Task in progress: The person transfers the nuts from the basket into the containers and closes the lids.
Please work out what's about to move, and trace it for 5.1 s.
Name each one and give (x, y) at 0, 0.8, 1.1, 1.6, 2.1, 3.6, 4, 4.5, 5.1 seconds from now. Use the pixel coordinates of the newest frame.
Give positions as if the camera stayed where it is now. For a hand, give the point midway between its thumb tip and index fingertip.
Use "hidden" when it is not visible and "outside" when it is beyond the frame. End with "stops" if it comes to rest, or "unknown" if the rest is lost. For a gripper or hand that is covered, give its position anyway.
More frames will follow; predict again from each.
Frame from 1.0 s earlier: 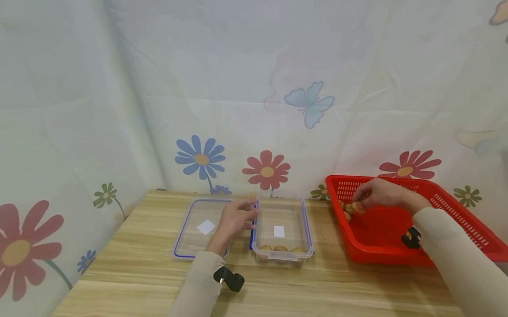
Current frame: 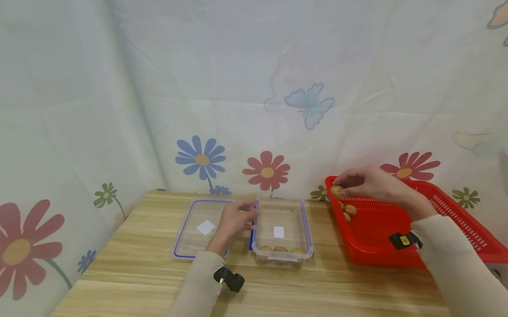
brown walnut: (337, 192) (307, 199) (296, 204) (279, 214) (274, 222) (265, 241) stops
right hand: (329, 191) (302, 197) (291, 202) (275, 211) (269, 219) (260, 236) (261, 235) (270, 216) (300, 195)

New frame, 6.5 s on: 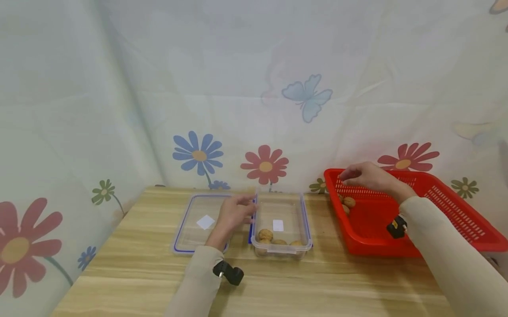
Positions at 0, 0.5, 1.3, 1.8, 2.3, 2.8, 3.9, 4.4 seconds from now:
brown walnut: (349, 202) (349, 202) (349, 201) (351, 205) (349, 199) (343, 178) (304, 189) (289, 201)
right hand: (334, 181) (338, 188) (338, 197) (339, 202) (338, 196) (334, 178) (297, 188) (282, 200)

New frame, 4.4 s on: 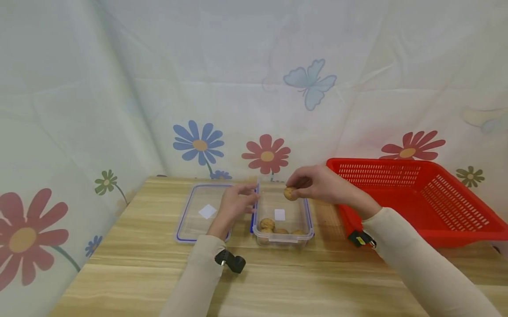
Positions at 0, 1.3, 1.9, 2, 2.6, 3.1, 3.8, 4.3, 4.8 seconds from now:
brown walnut: (291, 193) (281, 221) stops
right hand: (283, 191) (274, 217) (274, 220) (274, 220) (276, 210) (292, 188) (329, 171) (338, 174) (337, 186)

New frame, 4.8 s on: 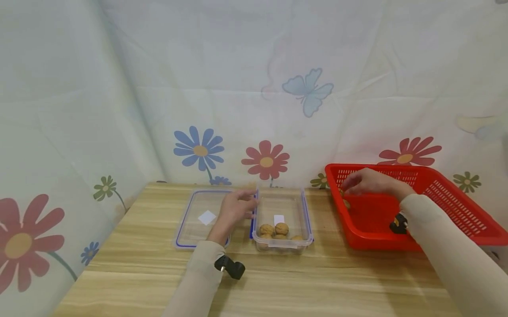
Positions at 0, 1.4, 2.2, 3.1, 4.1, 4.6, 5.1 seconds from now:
brown walnut: (346, 204) (349, 191) (345, 175) (326, 183) (299, 215) (297, 220) (297, 223)
right hand: (335, 191) (338, 190) (335, 174) (318, 181) (292, 214) (289, 218) (288, 222)

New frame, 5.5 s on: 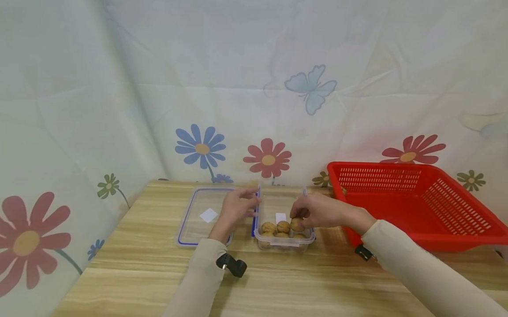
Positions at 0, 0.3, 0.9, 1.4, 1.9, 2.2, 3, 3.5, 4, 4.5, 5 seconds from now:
brown walnut: (344, 190) (344, 190) (344, 190) (344, 190) (344, 190) (344, 190) (344, 190) (345, 193) (349, 199) (350, 196) (352, 180)
right hand: (289, 222) (290, 222) (300, 202) (323, 179) (337, 175) (338, 176) (334, 188) (334, 192) (336, 197) (337, 192) (342, 177)

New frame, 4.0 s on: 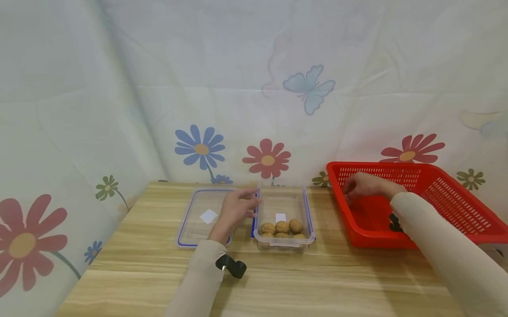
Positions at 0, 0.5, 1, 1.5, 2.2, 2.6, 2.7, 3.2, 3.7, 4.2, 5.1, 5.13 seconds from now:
brown walnut: (349, 199) (350, 196) (352, 180) (343, 172) (319, 177) (302, 185) (298, 187) (285, 198) (280, 204) (274, 210) (270, 216) (270, 217)
right hand: (336, 197) (337, 192) (342, 177) (334, 172) (313, 177) (296, 185) (293, 186) (280, 196) (274, 202) (267, 207) (263, 213) (263, 213)

